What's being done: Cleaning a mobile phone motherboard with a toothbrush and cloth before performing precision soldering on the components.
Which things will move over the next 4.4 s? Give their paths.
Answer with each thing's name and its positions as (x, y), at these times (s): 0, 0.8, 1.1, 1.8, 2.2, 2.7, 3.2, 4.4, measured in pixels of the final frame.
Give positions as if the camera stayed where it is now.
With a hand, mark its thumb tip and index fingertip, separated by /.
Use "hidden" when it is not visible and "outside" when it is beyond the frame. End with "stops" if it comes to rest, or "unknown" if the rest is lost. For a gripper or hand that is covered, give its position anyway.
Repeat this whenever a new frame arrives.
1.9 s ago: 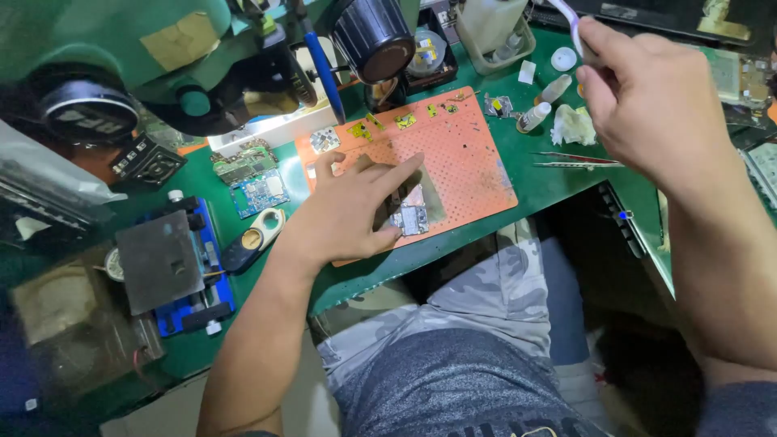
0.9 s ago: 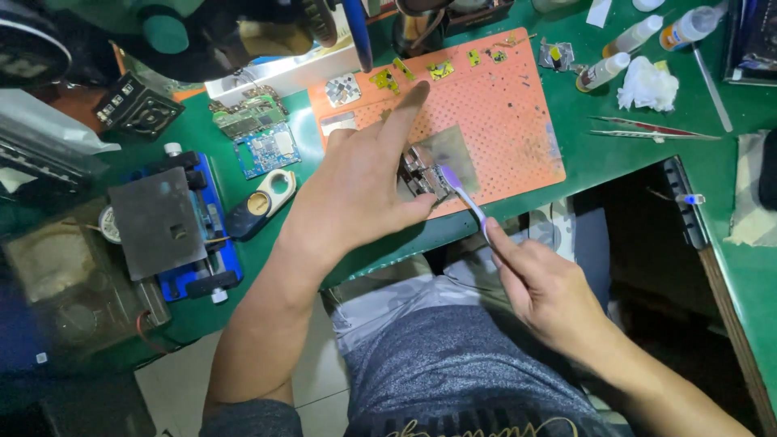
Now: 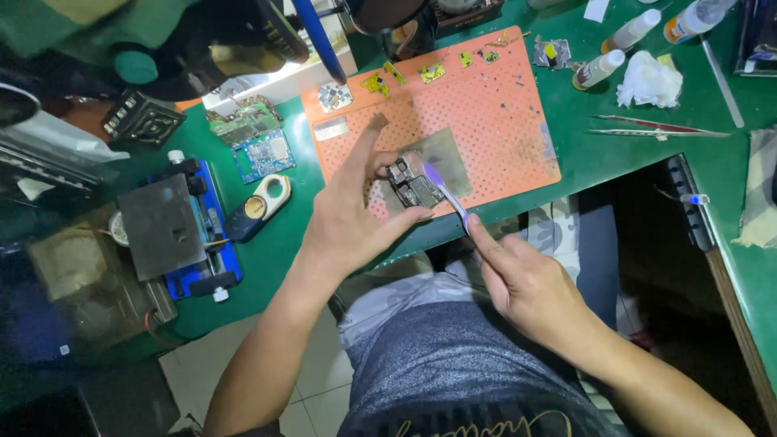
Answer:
purple and white toothbrush: (465, 216) (477, 228) (484, 232) (477, 221) (464, 213) (479, 221) (473, 219) (460, 211)
left hand: (428, 214)/(378, 116) (428, 211)/(345, 120) (429, 212)/(342, 118) (428, 211)/(343, 121) (427, 212)/(344, 117) (425, 212)/(340, 120) (424, 213)/(335, 116) (425, 210)/(343, 119)
right hand: (483, 265)/(472, 222) (506, 281)/(485, 236) (517, 287)/(492, 242) (512, 271)/(487, 228) (501, 264)/(470, 217) (517, 277)/(488, 227) (517, 277)/(484, 228) (499, 265)/(469, 220)

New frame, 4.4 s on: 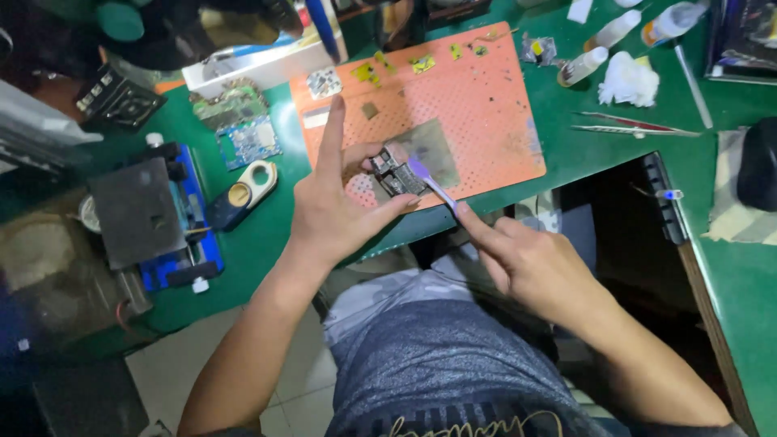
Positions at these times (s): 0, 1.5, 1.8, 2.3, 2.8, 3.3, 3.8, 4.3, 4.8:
purple and white toothbrush: (449, 202) (478, 203) (474, 208) (447, 206) (456, 207) (671, 172) (704, 102) (691, 90) (671, 96)
crumpled white cloth: (629, 80) (629, 80) (629, 80) (629, 80) (629, 80) (629, 80) (647, 52) (631, 87) (631, 87)
left hand: (415, 199)/(335, 102) (407, 199)/(337, 106) (413, 199)/(332, 104) (415, 200)/(332, 105) (412, 202)/(339, 106) (404, 199)/(340, 106) stops
right hand: (486, 255)/(458, 211) (532, 247)/(493, 207) (511, 258)/(487, 216) (480, 258)/(457, 211) (489, 259)/(463, 209) (662, 216)/(687, 191) (709, 119)/(699, 115) (704, 115)/(709, 108) (657, 24)/outside

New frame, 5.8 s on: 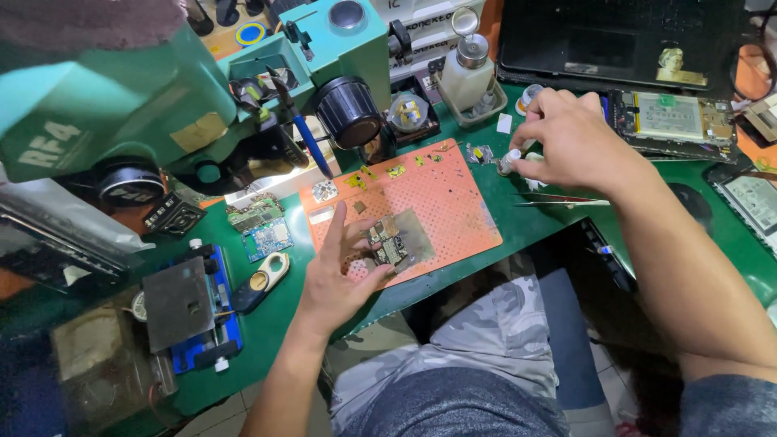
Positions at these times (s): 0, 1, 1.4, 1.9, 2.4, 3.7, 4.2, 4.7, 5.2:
phone motherboard: (387, 242) (387, 242) (387, 245) (387, 243) (390, 241) (428, 201) (432, 205) (427, 191) (438, 197)
crumpled white cloth: (534, 174) (534, 174) (534, 174) (534, 174) (551, 169) (616, 145) (586, 167) (474, 161) (470, 191)
small white-capped bottle: (509, 161) (467, 105) stops
small white-capped bottle: (519, 127) (504, 105) (490, 95) (489, 104) (483, 103) stops
left hand: (388, 269)/(340, 206) (390, 271)/(341, 203) (390, 271)/(341, 204) (389, 269)/(343, 204) (389, 270)/(339, 206) (418, 240)/(394, 166) (423, 243)/(403, 171) (431, 231)/(384, 159) (442, 234)/(398, 167)
right hand: (510, 168)/(517, 155) (504, 115)/(513, 105) (499, 99)/(498, 89) (497, 106)/(498, 108) (548, 150)/(546, 153) (605, 152)/(614, 165) (584, 172)/(587, 172) (515, 187)/(471, 159) (455, 212)/(450, 205)

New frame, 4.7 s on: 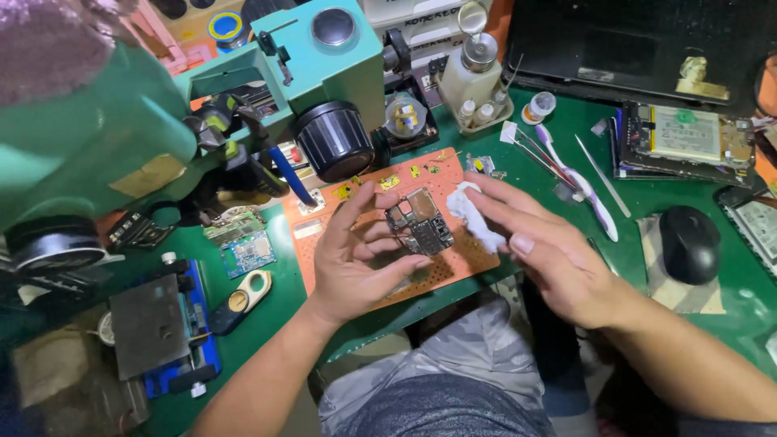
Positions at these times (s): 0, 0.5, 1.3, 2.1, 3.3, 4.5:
phone motherboard: (419, 223) (431, 230) (432, 239) (425, 233) (414, 228) (416, 235)
crumpled white cloth: (474, 216) (467, 235) (445, 241) (440, 236) (457, 224) (452, 209)
left hand: (421, 264)/(372, 188) (434, 269)/(387, 197) (446, 259)/(430, 220) (430, 252)/(421, 242) (407, 229)/(410, 211) (412, 233)/(413, 218)
right hand: (518, 238)/(469, 198) (449, 249)/(444, 240) (441, 248)/(444, 184) (432, 244)/(433, 236) (464, 208)/(446, 207) (464, 203)/(466, 200)

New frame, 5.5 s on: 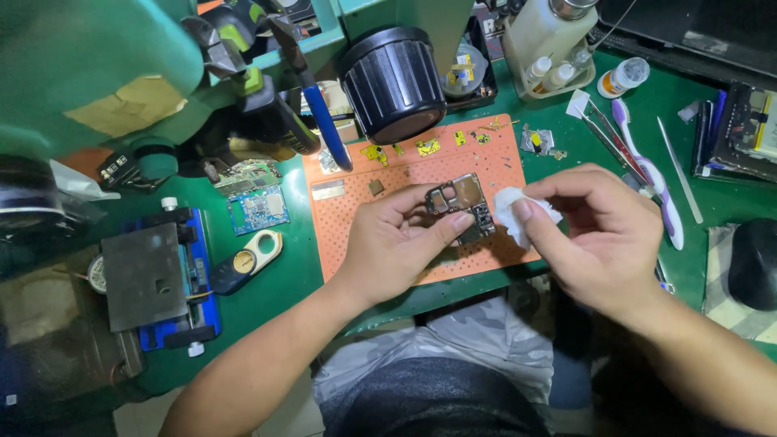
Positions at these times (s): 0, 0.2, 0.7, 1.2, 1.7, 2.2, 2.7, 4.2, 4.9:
phone motherboard: (460, 209) (463, 218) (456, 211) (458, 210) (461, 213) (455, 211) (446, 200) (481, 259) (486, 275)
crumpled white cloth: (520, 212) (483, 226) (535, 220) (479, 228) (539, 205) (538, 212) (479, 224) (516, 249) (516, 234)
left hand: (466, 224)/(465, 192) (469, 232)/(473, 205) (459, 222)/(461, 190) (464, 231)/(462, 194) (464, 229)/(467, 198) (457, 224)/(462, 188) (453, 217)/(448, 188) (464, 279)/(469, 280) (468, 288)/(477, 297)
right hand: (522, 203)/(532, 193) (491, 231)/(490, 224) (533, 204)/(546, 196) (488, 248)/(493, 236) (546, 186)/(558, 188) (550, 201)/(542, 198) (485, 255)/(477, 224) (555, 288)/(510, 257) (539, 269)/(518, 243)

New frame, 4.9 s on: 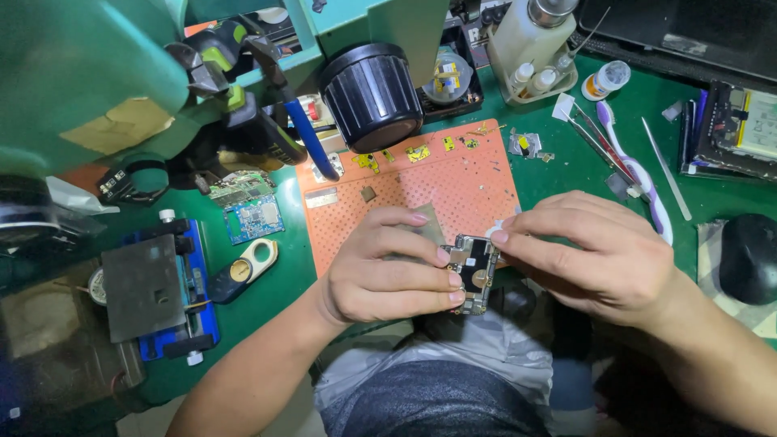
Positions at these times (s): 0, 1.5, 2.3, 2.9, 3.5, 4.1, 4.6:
phone motherboard: (471, 274) (443, 247) (431, 239) (422, 233) stops
crumpled white cloth: (498, 233) (502, 241) (472, 259) (453, 242) stops
black computer mouse: (749, 259) (749, 259) (749, 259) (749, 259) (742, 250) (739, 249) (734, 249)
left hand: (454, 288)/(463, 295) (440, 256)/(442, 245) (448, 252)/(450, 216) (442, 244)/(435, 198) (441, 247)/(431, 202) stops
right hand: (520, 267)/(500, 242) (515, 261)/(515, 239) (488, 282)/(483, 269) (576, 279)/(588, 236) (731, 256)/(774, 226) (730, 254)/(775, 230) (725, 257)/(754, 233)

